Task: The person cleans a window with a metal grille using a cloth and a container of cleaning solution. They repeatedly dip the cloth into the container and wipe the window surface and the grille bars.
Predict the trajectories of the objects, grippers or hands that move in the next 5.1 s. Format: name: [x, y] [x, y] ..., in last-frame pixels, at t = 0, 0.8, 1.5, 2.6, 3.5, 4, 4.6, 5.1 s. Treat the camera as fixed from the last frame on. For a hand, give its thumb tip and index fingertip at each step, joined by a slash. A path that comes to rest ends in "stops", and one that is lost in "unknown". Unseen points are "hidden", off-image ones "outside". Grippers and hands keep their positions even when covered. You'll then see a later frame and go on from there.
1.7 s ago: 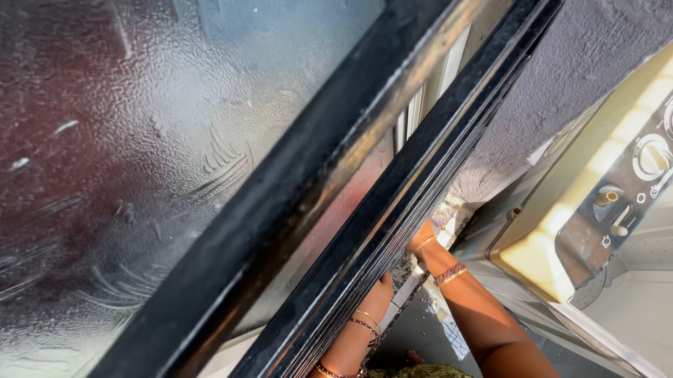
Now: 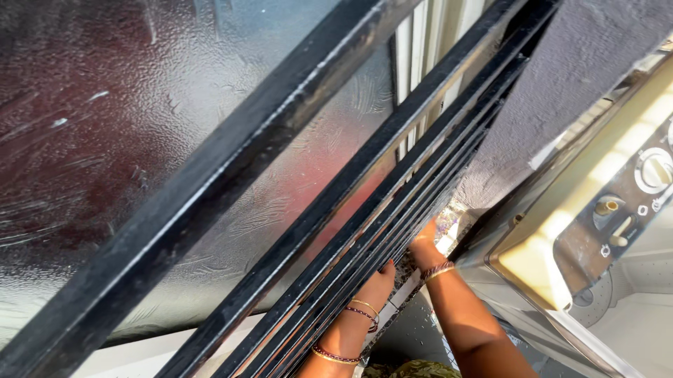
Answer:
white plastic container: hidden hidden hidden hidden [288, 366] [288, 366] [285, 370] outside
dark purple cloth: hidden hidden hidden hidden hidden [403, 240] [387, 264] [282, 361]
left hand: [388, 257]/[371, 239] [380, 262]/[371, 257] [376, 250]/[362, 236] [383, 247]/[364, 225] [394, 248]/[390, 237] outside/[316, 366] outside outside
right hand: [417, 198]/[407, 196] [379, 215]/[375, 211] [379, 212]/[378, 207] [397, 249]/[399, 247] [404, 267]/[402, 257] [388, 264]/[398, 252] [399, 277]/[393, 249] [298, 366]/[289, 348]

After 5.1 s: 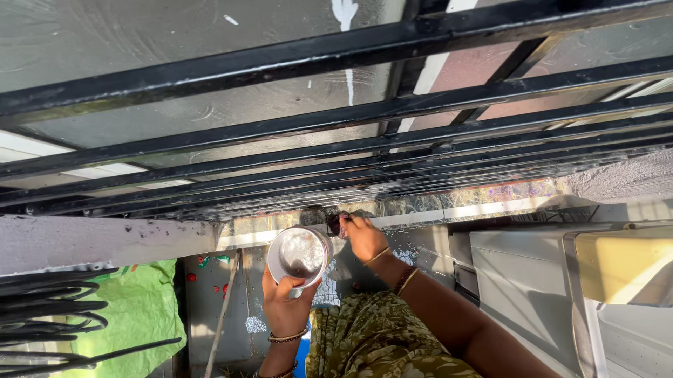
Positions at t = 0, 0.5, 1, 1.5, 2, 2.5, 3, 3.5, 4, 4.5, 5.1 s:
white plastic container: [299, 256] [259, 263] [205, 292] [189, 305] [206, 295] [216, 287] [217, 301] [274, 282] [346, 255] [376, 233] [362, 233]
dark purple cloth: [336, 223] [330, 217] [319, 215] [214, 240] [350, 232] [286, 252] [299, 240] [313, 228] [503, 208] [418, 238] hidden
left hand: [319, 280]/[302, 280] [279, 284]/[260, 287] [227, 309]/[209, 315] [215, 322]/[195, 330] [232, 315]/[213, 319] [243, 309]/[225, 313] [248, 318]/[230, 324] [298, 305]/[279, 307] [353, 275]/[337, 274] [382, 253]/[367, 245] [375, 259]/[359, 247]
right hand: [349, 234]/[347, 217] [344, 228]/[343, 207] [310, 236]/[310, 214] [223, 262]/[210, 250] [345, 245]/[342, 236] [300, 263]/[290, 259] [385, 251]/[380, 242] [326, 242]/[313, 228] [491, 224]/[495, 209] [424, 246]/[420, 229] [356, 230]/[355, 220]

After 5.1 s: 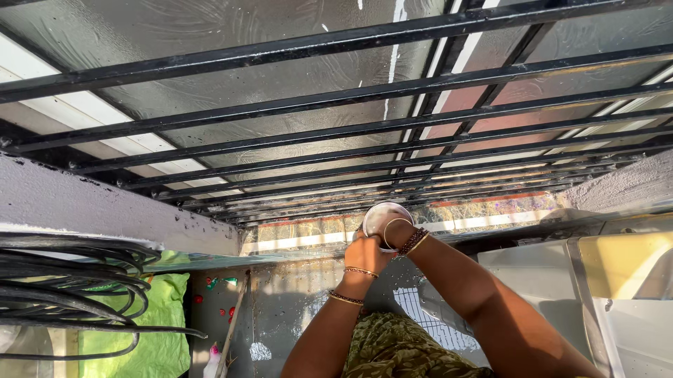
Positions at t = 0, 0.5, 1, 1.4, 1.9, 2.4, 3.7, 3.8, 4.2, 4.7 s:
dark purple cloth: hidden hidden [390, 227] [394, 223] [394, 209] [392, 215] [377, 223] [372, 226] [366, 226] [362, 232]
left hand: [395, 254]/[380, 243] [391, 255]/[376, 245] [381, 252]/[375, 230] [375, 229]/[375, 222] [381, 204]/[394, 210] [380, 209]/[387, 204] [385, 232]/[357, 216] [382, 231]/[357, 215] [368, 223]/[361, 220] [367, 234]/[357, 223]
right hand: [375, 232]/[374, 223] [373, 235]/[373, 228] [404, 217]/[392, 213] [408, 210]/[401, 204] [389, 208]/[388, 206] [383, 206]/[383, 206] [377, 226]/[374, 219] [375, 229]/[371, 222] [368, 226]/[375, 223] [366, 233]/[369, 227]

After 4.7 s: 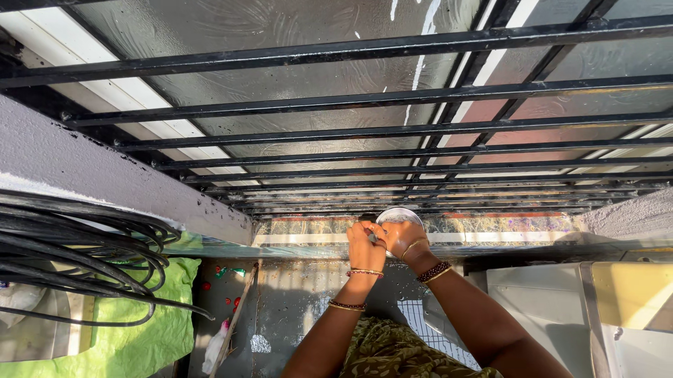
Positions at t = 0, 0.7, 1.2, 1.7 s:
white plastic container: [400, 225] [400, 225] [412, 232] [413, 234]
left hand: [377, 236]/[367, 225] [407, 256]/[405, 226] [425, 238]/[423, 233] [424, 244]/[419, 236]
right hand: [375, 236]/[378, 230] [434, 225]/[428, 224] [442, 263]/[437, 238] [441, 260]/[442, 245]

